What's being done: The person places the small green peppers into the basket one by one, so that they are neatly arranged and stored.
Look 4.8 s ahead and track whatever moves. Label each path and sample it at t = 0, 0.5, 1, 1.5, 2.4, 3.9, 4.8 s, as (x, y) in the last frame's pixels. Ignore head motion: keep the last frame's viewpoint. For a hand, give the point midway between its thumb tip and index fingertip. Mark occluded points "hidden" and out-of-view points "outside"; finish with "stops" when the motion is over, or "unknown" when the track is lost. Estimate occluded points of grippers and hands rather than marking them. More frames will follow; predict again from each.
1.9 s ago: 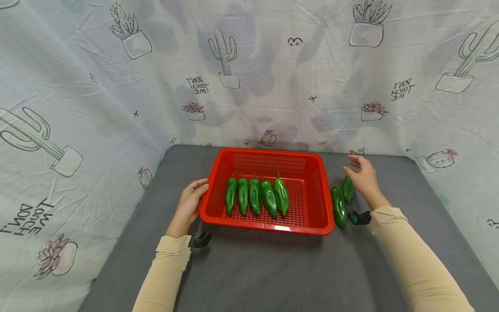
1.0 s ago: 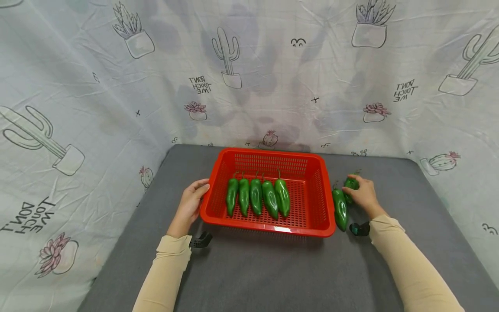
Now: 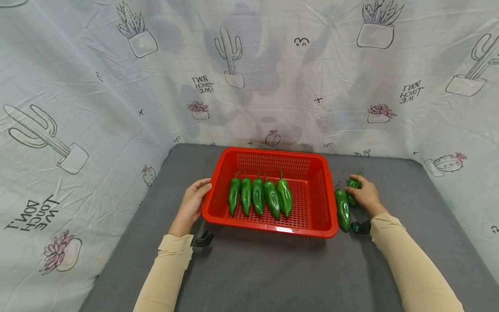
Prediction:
small green pepper: (353, 190) (354, 189) (353, 180) (347, 163) (316, 161) (297, 185) (296, 194)
right hand: (349, 182) (353, 181) (349, 171) (341, 156) (308, 154) (289, 180) (291, 188)

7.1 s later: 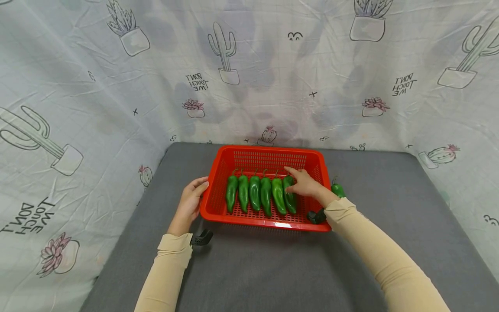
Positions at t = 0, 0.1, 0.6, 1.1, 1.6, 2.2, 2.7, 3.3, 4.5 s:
small green pepper: (338, 193) (338, 193) (338, 193) (338, 193) (338, 193) (338, 201) (338, 201) (340, 189) (323, 175)
right hand: (283, 179) (284, 176) (291, 161) (335, 157) (339, 198) (332, 199) (333, 197) (337, 186) (319, 168)

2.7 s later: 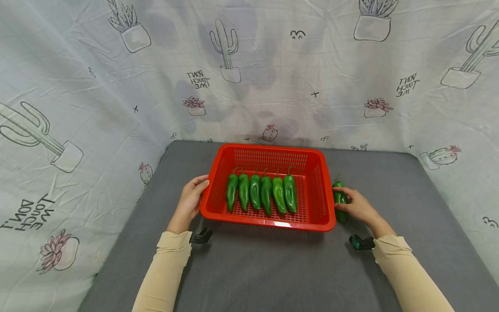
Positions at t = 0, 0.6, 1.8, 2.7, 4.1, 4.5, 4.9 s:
small green pepper: (340, 201) (342, 190) (325, 175) (304, 179) (298, 191) stops
right hand: (334, 197) (337, 186) (320, 168) (299, 173) (292, 186) (295, 188) (295, 190)

